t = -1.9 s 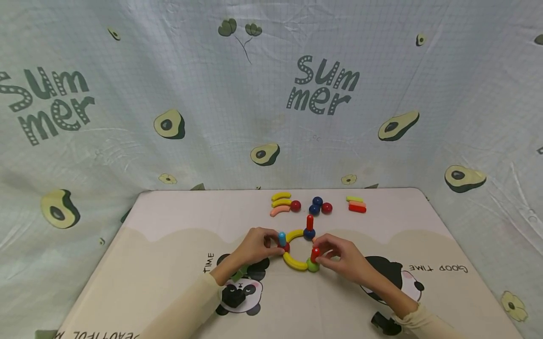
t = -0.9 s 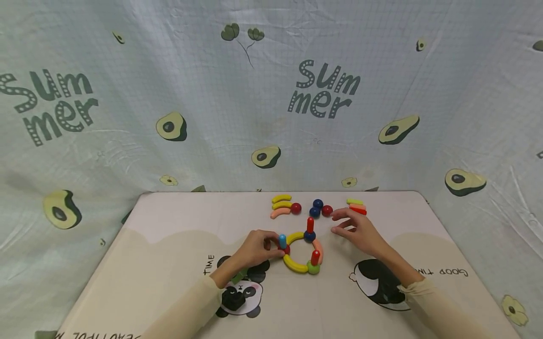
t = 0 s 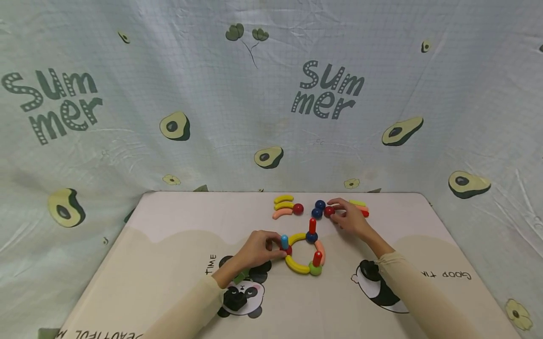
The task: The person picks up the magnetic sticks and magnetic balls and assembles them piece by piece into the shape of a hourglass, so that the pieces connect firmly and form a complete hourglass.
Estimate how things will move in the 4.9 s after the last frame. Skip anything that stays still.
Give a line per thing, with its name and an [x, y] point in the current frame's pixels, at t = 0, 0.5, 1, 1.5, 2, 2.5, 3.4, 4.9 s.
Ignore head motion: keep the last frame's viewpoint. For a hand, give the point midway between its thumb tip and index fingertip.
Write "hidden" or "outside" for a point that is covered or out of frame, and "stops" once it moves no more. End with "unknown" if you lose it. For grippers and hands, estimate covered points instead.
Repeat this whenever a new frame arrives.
red magnetic ball: [329, 212] [329, 213] [330, 214] [332, 220] [333, 224] [328, 231] [320, 248] [315, 235]
left hand: [282, 250] [283, 249] [283, 249] [283, 249] [283, 249] [283, 249] [283, 250] [280, 236]
right hand: [326, 210] [326, 212] [326, 214] [326, 221] [328, 224] [323, 232] [314, 250] [309, 237]

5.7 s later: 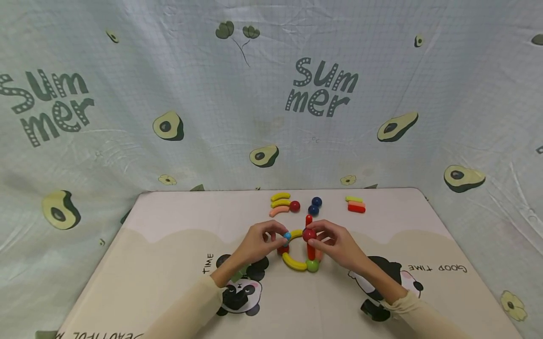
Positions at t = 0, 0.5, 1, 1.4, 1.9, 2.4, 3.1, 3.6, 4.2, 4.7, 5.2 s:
left hand: [284, 237] [291, 237] [293, 240] [293, 239] [293, 239] [297, 239] [301, 233] [301, 234] [301, 235] [298, 234] [297, 232]
right hand: [305, 235] [302, 234] [300, 234] [300, 235] [300, 235] [307, 232] [312, 223] [305, 223] [305, 233] [306, 237] [303, 237]

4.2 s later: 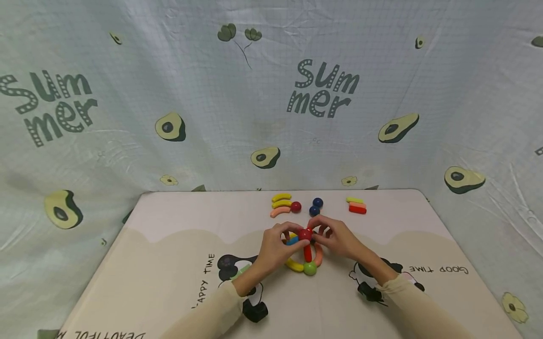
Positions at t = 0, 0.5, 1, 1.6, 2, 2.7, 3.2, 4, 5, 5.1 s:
short red magnetic stick: [358, 209] [358, 209] [358, 209] [358, 209] [358, 209] [358, 209] [357, 211] [356, 214] [340, 214] [336, 214]
right hand: [306, 233] [307, 237] [305, 237] [305, 239] [309, 240] [340, 213] [350, 211] [350, 214] [337, 212] [332, 212]

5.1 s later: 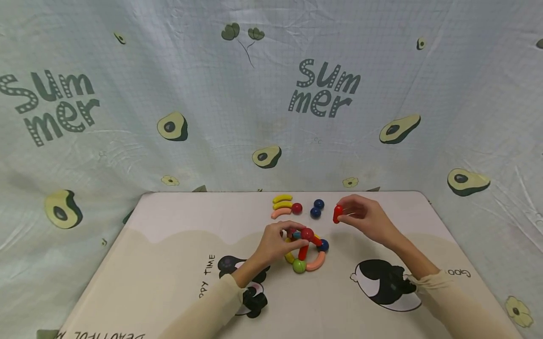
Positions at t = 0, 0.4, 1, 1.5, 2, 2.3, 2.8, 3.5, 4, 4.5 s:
short red magnetic stick: [338, 214] [315, 219] [305, 220] stops
right hand: [334, 213] [313, 217] [302, 219] [300, 220] [301, 220] [315, 211] [340, 208] [353, 207] [351, 208] [351, 211]

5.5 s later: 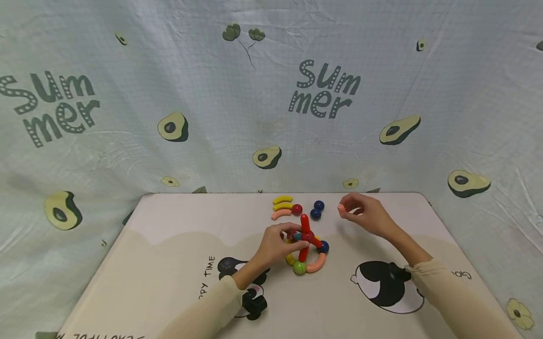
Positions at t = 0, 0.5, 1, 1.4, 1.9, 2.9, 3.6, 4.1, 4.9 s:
short pink magnetic stick: [342, 210] [330, 213] [320, 219] [316, 222] stops
right hand: [336, 210] [326, 212] [318, 218] [315, 221] [314, 220] [326, 211] [322, 209] [319, 204] [317, 205]

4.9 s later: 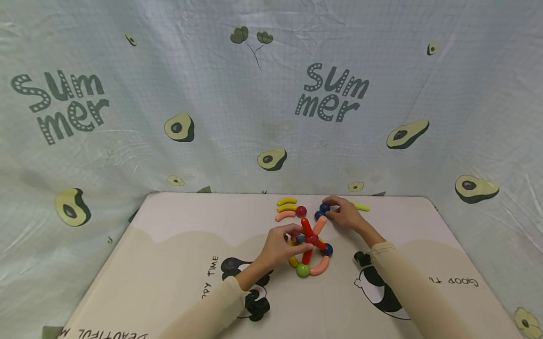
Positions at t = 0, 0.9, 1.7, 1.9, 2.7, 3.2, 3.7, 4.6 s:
ring-shaped magnetic stick and ball assembly: [308, 253] [308, 253] [308, 253] [308, 253] [307, 253] [307, 254] [319, 256] [321, 257]
red magnetic ball: [312, 239] [312, 238] [313, 238] [313, 239] [312, 239] [312, 239] [322, 242] [325, 244]
short red magnetic stick: [306, 227] [306, 226] [306, 226] [306, 226] [306, 226] [307, 226] [318, 229] [321, 230]
short pink magnetic stick: [320, 225] [319, 225] [319, 226] [319, 225] [319, 225] [319, 226] [332, 229] [334, 229]
dark blue magnetic ball: [325, 208] [333, 206] [328, 211] [328, 211] [328, 212] [329, 213] [342, 216] [345, 218]
left hand: [306, 239] [306, 239] [306, 239] [306, 239] [306, 239] [306, 239] [317, 241] [302, 212]
right hand: [321, 208] [329, 207] [326, 212] [325, 212] [312, 230] [310, 235] [321, 237] [324, 238]

